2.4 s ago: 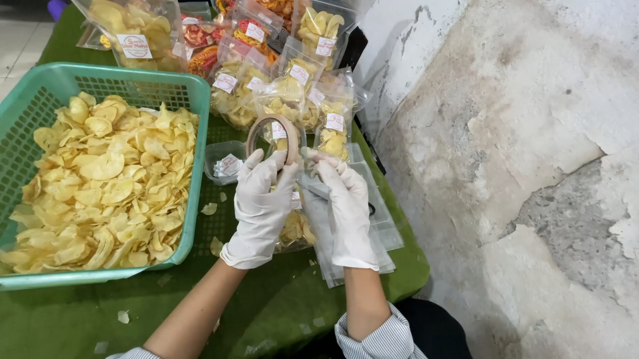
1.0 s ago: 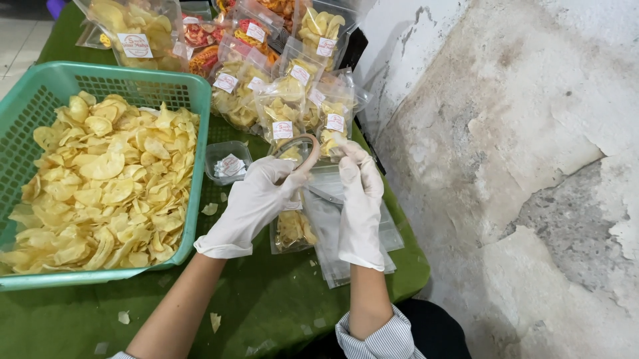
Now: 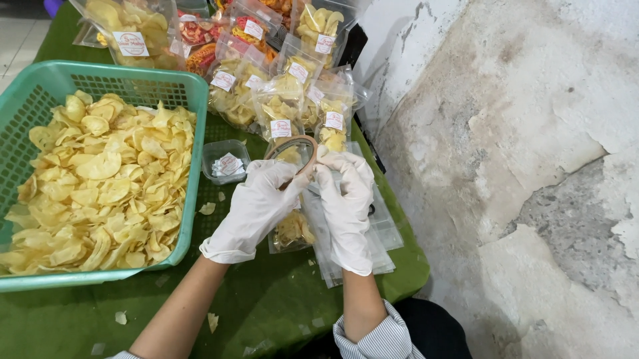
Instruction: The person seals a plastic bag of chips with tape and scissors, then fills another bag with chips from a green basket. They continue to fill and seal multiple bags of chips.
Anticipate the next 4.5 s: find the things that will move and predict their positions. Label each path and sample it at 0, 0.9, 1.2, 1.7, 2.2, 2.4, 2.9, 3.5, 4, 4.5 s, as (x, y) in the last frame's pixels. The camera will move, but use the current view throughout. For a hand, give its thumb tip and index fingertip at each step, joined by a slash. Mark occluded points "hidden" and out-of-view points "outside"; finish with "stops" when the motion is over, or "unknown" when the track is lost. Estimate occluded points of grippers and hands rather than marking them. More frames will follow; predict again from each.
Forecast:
left hand: (308, 177)/(303, 180) (311, 179)/(309, 181) (309, 179)/(306, 181) (312, 181)/(304, 189) (310, 178)/(299, 187) (312, 178)/(298, 190) (312, 183)/(298, 187) (311, 179)/(298, 190) (310, 182)/(299, 197) (310, 183)/(297, 195)
right hand: (317, 167)/(323, 160) (337, 161)/(345, 171) (331, 160)/(340, 155) (321, 161)/(337, 135) (320, 166)/(329, 156) (318, 168)/(328, 155) (319, 169)/(326, 161) (317, 169)/(323, 162) stops

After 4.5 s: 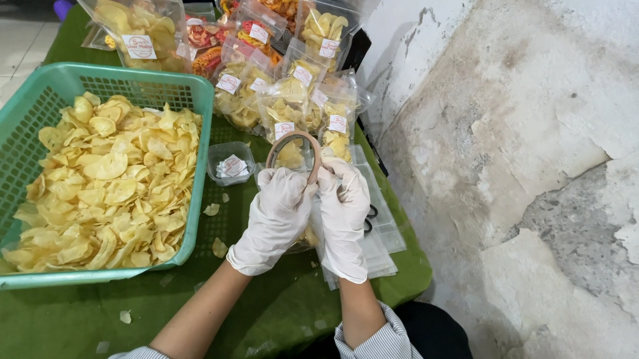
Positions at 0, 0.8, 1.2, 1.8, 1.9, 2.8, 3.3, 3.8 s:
left hand: (314, 185)/(301, 197) (313, 184)/(302, 195) (311, 184)/(300, 193) (313, 189)/(307, 200) (313, 191)/(307, 201) (299, 181)/(294, 193) (310, 179)/(303, 190) (304, 178)/(297, 187)
right hand: (320, 172)/(324, 163) (321, 172)/(321, 173) (323, 171)/(325, 165) (359, 171)/(352, 172) (348, 163)/(351, 160) (323, 174)/(328, 171) (330, 174)/(332, 179) (329, 169)/(346, 147)

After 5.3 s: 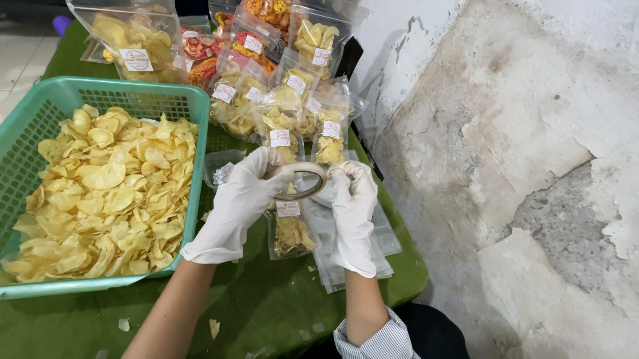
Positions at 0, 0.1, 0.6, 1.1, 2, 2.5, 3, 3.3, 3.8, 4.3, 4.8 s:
roll of clear tape: (297, 181) (294, 179) (243, 189) (237, 199) (224, 210) (225, 211) (228, 207) (240, 202) stops
left hand: (293, 174)/(287, 170) (300, 167)/(299, 159) (258, 181)/(262, 169) (267, 194)/(264, 190) (290, 193)/(288, 185) (291, 191)/(288, 183) (297, 188)/(293, 178) (298, 191)/(295, 181) (303, 179)/(300, 167) stops
right hand: (340, 172)/(337, 178) (335, 173)/(333, 182) (322, 181)/(316, 182) (311, 196)/(312, 200) (309, 203)/(310, 206) (311, 203)/(309, 207) (309, 208)/(309, 211) (308, 209)/(310, 211) (302, 212)/(306, 212) (309, 207)/(312, 208) (303, 207)/(318, 192)

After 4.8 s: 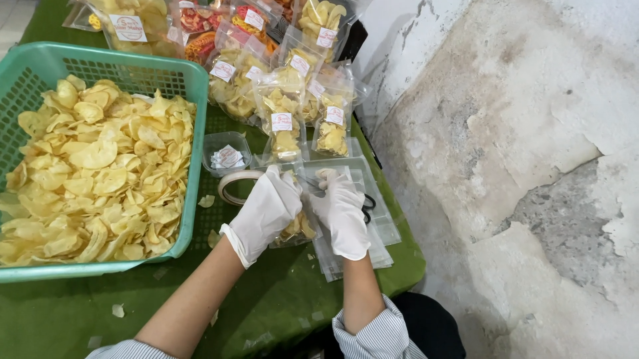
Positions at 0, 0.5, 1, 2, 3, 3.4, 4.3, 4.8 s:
black-handled scissors: (345, 199) (345, 199) (345, 199) (340, 200) (335, 221) (316, 229) (303, 229) (299, 231)
left hand: (305, 169)/(304, 155) (307, 168)/(306, 154) (256, 167)/(255, 153) (264, 184)/(264, 166) (265, 182)/(262, 171) (269, 177)/(264, 168) (272, 174)/(262, 169) (274, 173)/(261, 170)
right hand: (304, 196)/(319, 181) (307, 194)/(318, 171) (305, 199)/(314, 182) (339, 194)/(343, 192) (331, 238)/(328, 252) (327, 222)/(322, 259) (317, 228)/(308, 246) (309, 231)/(295, 250)

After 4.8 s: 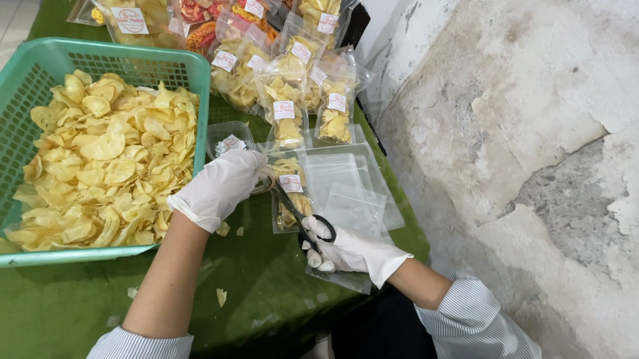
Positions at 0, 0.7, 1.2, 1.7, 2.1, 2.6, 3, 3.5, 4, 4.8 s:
roll of clear tape: (252, 177) (250, 177) (251, 176) (256, 184) (283, 174) (302, 178) (333, 176) (335, 182) stops
black-handled scissors: (301, 217) (302, 222) (337, 185) (348, 198) (341, 192) (336, 193) (346, 186) stops
small labeled bag of chips: (292, 192) (292, 192) (292, 192) (292, 192) (292, 192) (292, 192) (292, 192) (293, 191) (299, 161) (317, 180)
left hand: (275, 161)/(261, 159) (274, 158)/(257, 162) (276, 155)/(255, 163) (270, 161)/(245, 174) (285, 163)/(271, 173) (298, 163)/(285, 174) (293, 171)/(281, 167) (277, 180)/(263, 189) (282, 152)/(278, 161) (315, 177)/(300, 177)
right hand: (310, 217)/(297, 236) (304, 219)/(307, 240) (330, 196)/(331, 206) (354, 210)/(357, 198) (357, 204)/(357, 202) (339, 187)/(342, 184) (342, 173)/(346, 168) (341, 174)/(357, 156) (320, 177)/(321, 168) (323, 172)/(322, 171)

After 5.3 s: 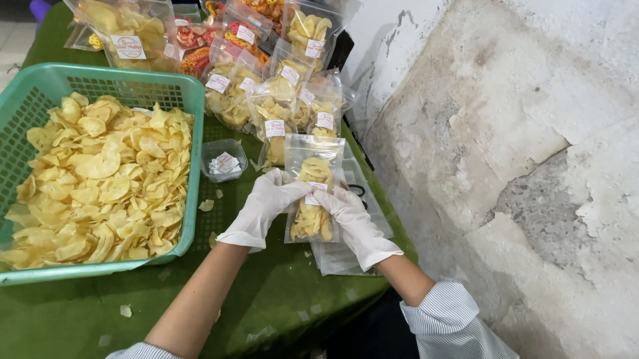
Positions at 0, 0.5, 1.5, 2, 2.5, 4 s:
small labeled bag of chips: (313, 190) (312, 196) (295, 108) (304, 132) (317, 127) (317, 127)
left hand: (313, 187)/(297, 188) (309, 192)/(306, 187) (269, 178)/(278, 179) (268, 180)/(276, 179) (266, 179)/(275, 179) (316, 230)/(338, 213)
right hand: (308, 190)/(311, 186) (322, 187)/(317, 194) (292, 114)/(320, 86) (296, 158)/(301, 149) (288, 185)/(283, 161) (355, 244)/(350, 240)

